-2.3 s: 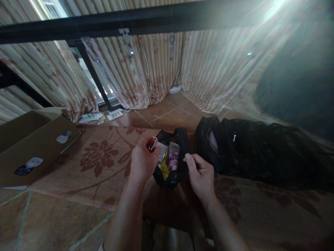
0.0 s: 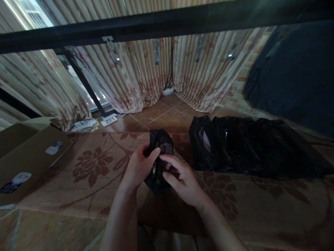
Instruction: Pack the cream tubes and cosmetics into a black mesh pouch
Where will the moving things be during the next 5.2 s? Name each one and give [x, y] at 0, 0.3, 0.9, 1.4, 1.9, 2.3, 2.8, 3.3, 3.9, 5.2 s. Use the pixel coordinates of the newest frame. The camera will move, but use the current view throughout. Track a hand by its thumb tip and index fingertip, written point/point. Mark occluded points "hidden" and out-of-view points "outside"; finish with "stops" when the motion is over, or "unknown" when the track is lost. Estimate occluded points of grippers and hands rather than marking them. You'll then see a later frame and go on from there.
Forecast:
glittery rose-gold compact case: [166, 151] [166, 151] [166, 151] [166, 151] [166, 151] [166, 151] [166, 151] [158, 151] [158, 145] [170, 148]
black mesh pouch: [159, 160] [160, 162] [162, 160] [165, 150] [163, 151] [163, 150] [160, 153] [162, 153] [161, 154] [160, 156]
left hand: [158, 149]/[155, 146] [159, 153]/[152, 145] [155, 151]/[154, 154] [155, 148]/[152, 151] [158, 151]/[153, 145] [154, 152]/[151, 144] [151, 150]/[148, 143] [156, 161]/[157, 147] [159, 153]/[155, 144] [169, 155]/[169, 145]
right hand: [165, 174]/[159, 159] [172, 166]/[165, 165] [171, 202]/[170, 170] [174, 175]/[176, 163] [167, 185]/[167, 189] [166, 179]/[168, 188] [164, 182]/[173, 195] [174, 167]/[168, 168] [176, 166]/[171, 167] [180, 160]/[187, 145]

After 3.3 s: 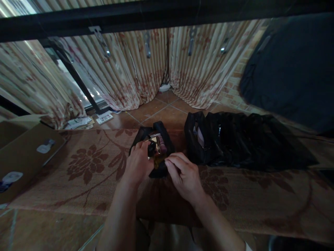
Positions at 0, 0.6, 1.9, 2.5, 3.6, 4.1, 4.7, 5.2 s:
glittery rose-gold compact case: [153, 147] [153, 141] [165, 143] [166, 144] [167, 147] stops
left hand: [152, 157]/[153, 144] [155, 149]/[150, 141] [162, 151]/[163, 140] [165, 153]/[166, 139] [166, 155]/[168, 140] [167, 155]/[169, 138] [166, 155]/[169, 140] [166, 156]/[169, 142]
right hand: [168, 163]/[163, 163] [170, 161]/[165, 162] [174, 155]/[181, 140] [174, 155]/[182, 140] [179, 153]/[181, 146] [184, 148]/[182, 148] stops

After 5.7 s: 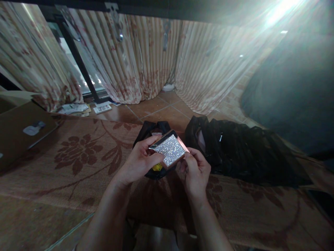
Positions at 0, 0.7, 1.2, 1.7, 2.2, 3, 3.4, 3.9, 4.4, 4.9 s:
left hand: [167, 157]/[171, 142] [168, 157]/[171, 145] [168, 157]/[171, 144] [166, 156]/[171, 142] [165, 155]/[170, 139] [165, 153]/[170, 140] stops
right hand: [186, 152]/[182, 152] [185, 152]/[182, 152] [185, 153]/[182, 152] [182, 154]/[183, 151] [179, 155]/[182, 148] [175, 157]/[180, 148] [172, 158]/[180, 146] [169, 159]/[180, 144] [166, 161]/[178, 144] [166, 160]/[179, 144]

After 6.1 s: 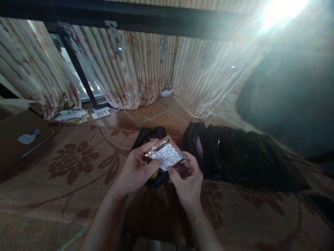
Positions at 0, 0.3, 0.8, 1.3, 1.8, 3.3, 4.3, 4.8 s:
glittery rose-gold compact case: [166, 154] [166, 154] [165, 155] [165, 156] [165, 157] [166, 158] [146, 146] [151, 147]
left hand: [163, 161]/[167, 143] [164, 161]/[168, 144] [162, 162]/[167, 144] [163, 163]/[168, 147] [163, 162]/[166, 144] [165, 162]/[165, 147] [144, 140]/[138, 135] [148, 145]/[144, 137]
right hand: [169, 167]/[179, 154] [172, 165]/[178, 155] [175, 163]/[177, 158] [179, 161]/[178, 160] [187, 158]/[180, 159] [173, 164]/[172, 162] [162, 169]/[166, 159] [167, 167]/[165, 160]

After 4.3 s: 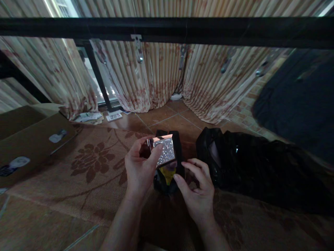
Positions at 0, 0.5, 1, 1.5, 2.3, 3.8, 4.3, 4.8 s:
glittery rose-gold compact case: [163, 151] [167, 152] [174, 160] [180, 160] stops
left hand: [161, 145]/[154, 139] [165, 150]/[160, 141] [166, 150]/[168, 141] [175, 161]/[178, 147] [175, 161]/[177, 147] [174, 166]/[176, 145] [173, 166]/[177, 145] [170, 166]/[176, 145]
right hand: [178, 175]/[182, 165] [183, 174]/[181, 166] [173, 179]/[180, 160] [180, 173]/[183, 178] [186, 170]/[180, 163] [188, 169]/[182, 169] [185, 172]/[184, 173] [183, 175]/[180, 164]

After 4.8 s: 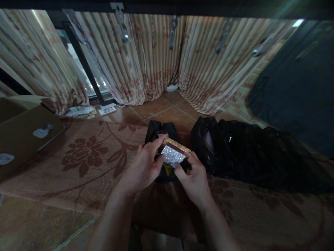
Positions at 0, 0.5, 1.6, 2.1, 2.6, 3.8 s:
left hand: [163, 157]/[169, 135] [163, 157]/[170, 136] [162, 155]/[169, 136] [163, 154]/[171, 137] [145, 141]/[144, 129] [144, 144]/[145, 130]
right hand: [177, 164]/[174, 154] [178, 166]/[175, 154] [175, 163]/[175, 157] [174, 162]/[175, 157] [174, 162]/[179, 168] [173, 162]/[177, 166]

